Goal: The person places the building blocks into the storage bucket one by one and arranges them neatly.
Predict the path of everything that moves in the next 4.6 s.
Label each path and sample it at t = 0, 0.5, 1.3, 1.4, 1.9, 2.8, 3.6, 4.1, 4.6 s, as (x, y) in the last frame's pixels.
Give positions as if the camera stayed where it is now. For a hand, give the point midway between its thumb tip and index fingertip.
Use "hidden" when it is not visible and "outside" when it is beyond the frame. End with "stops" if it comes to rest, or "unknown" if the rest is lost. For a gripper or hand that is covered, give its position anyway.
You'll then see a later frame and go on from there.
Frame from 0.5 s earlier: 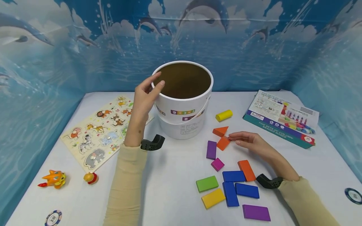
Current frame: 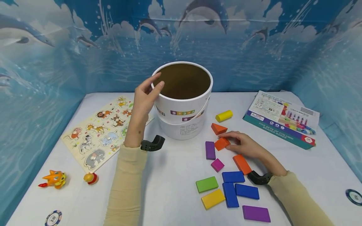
orange triangular block: (222, 143) (226, 137) (178, 75) (173, 83) hidden hidden hidden hidden hidden
orange triangular block: (218, 129) (218, 129) (218, 129) (218, 129) (218, 129) (219, 128) (228, 103) (185, 70) (174, 86)
right hand: (229, 142) (234, 135) (186, 73) (180, 81) (180, 90) (222, 127) (234, 101) (193, 64) (179, 83)

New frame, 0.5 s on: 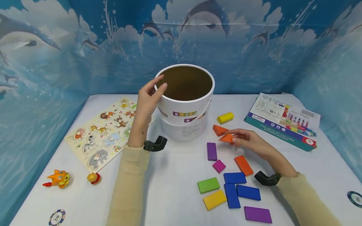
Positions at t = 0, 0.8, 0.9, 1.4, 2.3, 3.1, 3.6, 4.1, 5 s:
orange triangular block: (227, 138) (181, 77) (176, 85) hidden hidden hidden hidden hidden hidden
orange triangular block: (219, 130) (219, 130) (219, 130) (219, 130) (220, 129) (229, 104) (188, 72) (177, 87) hidden
right hand: (236, 136) (188, 75) (183, 83) (182, 92) (223, 129) (236, 103) (196, 66) (181, 85) (200, 75)

